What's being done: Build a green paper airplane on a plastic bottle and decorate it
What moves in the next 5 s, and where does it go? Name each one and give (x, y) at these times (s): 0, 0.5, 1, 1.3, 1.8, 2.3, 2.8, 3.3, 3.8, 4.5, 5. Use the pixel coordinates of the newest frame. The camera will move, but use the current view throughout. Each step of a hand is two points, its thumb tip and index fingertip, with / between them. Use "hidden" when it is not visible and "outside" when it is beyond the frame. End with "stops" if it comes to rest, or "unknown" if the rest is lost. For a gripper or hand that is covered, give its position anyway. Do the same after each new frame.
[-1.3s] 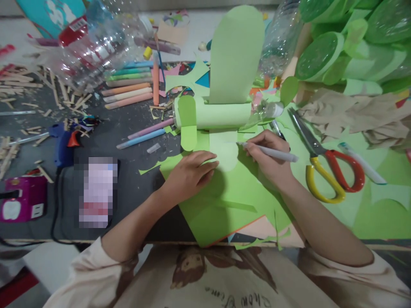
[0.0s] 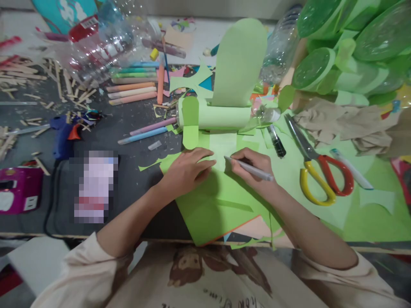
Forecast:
silver-gray marker pen: (249, 169) (242, 175) (252, 166) (255, 151) (249, 145) (247, 145) (246, 149) (244, 156) (242, 163) (249, 144) (249, 147)
left hand: (208, 167)/(214, 164) (208, 165)/(214, 164) (207, 164)/(214, 162) (204, 165)/(214, 161) (202, 166)/(215, 159) (203, 167)/(216, 160) (202, 166)/(215, 160) (199, 163)/(212, 162) stops
right hand: (230, 162)/(234, 168) (223, 169)/(226, 176) (229, 161)/(235, 167) (234, 148)/(232, 147) (233, 142)/(234, 141) (229, 142)/(232, 143) (227, 147)/(230, 148) (226, 155)/(228, 159) (224, 167)/(227, 169) (231, 141)/(233, 141) (231, 145)/(234, 147)

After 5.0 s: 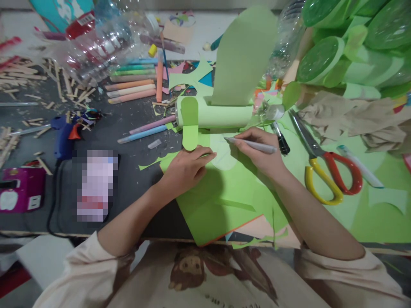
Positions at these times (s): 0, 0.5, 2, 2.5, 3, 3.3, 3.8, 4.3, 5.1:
silver-gray marker pen: (250, 145) (260, 147) (240, 151) (255, 154) (263, 154) (269, 149) (260, 141) (254, 142) (253, 144)
right hand: (232, 143)/(235, 144) (241, 148)/(244, 153) (224, 151)/(222, 151) (235, 152)/(237, 160) (242, 157)/(246, 164) (249, 147)/(253, 155) (241, 136)/(244, 137) (233, 137)/(237, 140) (233, 139)/(237, 144)

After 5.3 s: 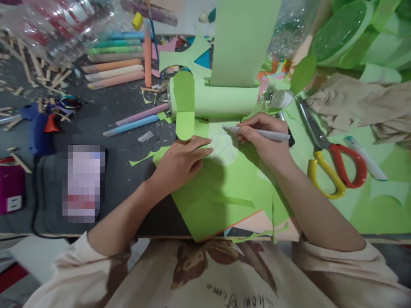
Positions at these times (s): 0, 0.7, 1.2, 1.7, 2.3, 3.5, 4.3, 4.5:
silver-gray marker pen: (258, 133) (256, 134) (256, 135) (255, 137) (260, 135) (241, 144) (244, 142) (244, 143)
right hand: (235, 129)/(238, 133) (235, 130)/(238, 135) (235, 131)/(237, 135) (233, 133)/(236, 138) (239, 130)/(242, 135) (223, 142)/(222, 144) (226, 141)/(226, 144) (226, 141)/(227, 145)

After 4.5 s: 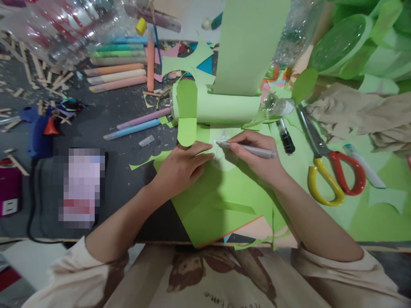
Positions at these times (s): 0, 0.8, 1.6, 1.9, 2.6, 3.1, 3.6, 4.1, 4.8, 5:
silver-gray marker pen: (246, 149) (249, 149) (250, 147) (261, 152) (249, 162) (247, 169) (248, 166) (249, 168) (249, 167) (254, 162)
right hand: (227, 146)/(228, 150) (230, 145)/(232, 151) (231, 143)/(234, 151) (244, 139)/(241, 152) (229, 160)/(230, 162) (229, 168)/(229, 172) (229, 164)/(230, 167) (231, 166)/(231, 170) (229, 164)/(231, 169) (232, 158)/(234, 162)

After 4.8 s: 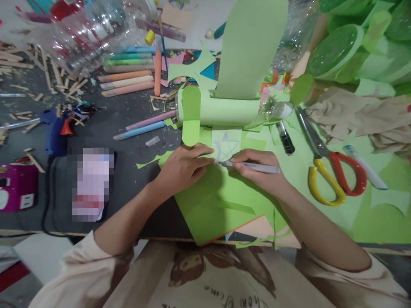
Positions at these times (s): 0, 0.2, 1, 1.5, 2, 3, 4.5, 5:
silver-gray marker pen: (250, 166) (254, 161) (253, 162) (254, 163) (254, 163) (258, 162) (261, 148) (260, 143)
right hand: (231, 164)/(232, 168) (234, 158)/(236, 161) (233, 159)/(235, 163) (235, 159)/(238, 165) (237, 159)/(238, 165) (241, 158)/(241, 163) (239, 143)/(240, 150) (237, 140)/(241, 146)

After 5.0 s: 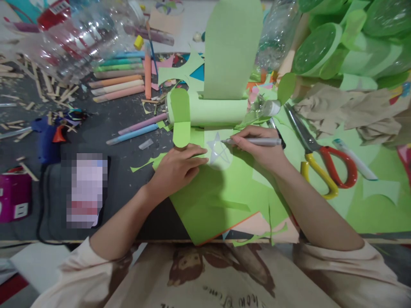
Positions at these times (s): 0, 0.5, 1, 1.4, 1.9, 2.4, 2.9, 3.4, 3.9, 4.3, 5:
right hand: (229, 140)/(233, 145) (232, 144)/(236, 150) (231, 139)/(234, 144) (234, 142)/(236, 149) (234, 139)/(236, 146) (239, 134)/(241, 142) (236, 140)/(239, 148) (236, 137)/(237, 144) (241, 134)/(241, 142) (238, 141)/(240, 147) (239, 138)/(242, 145)

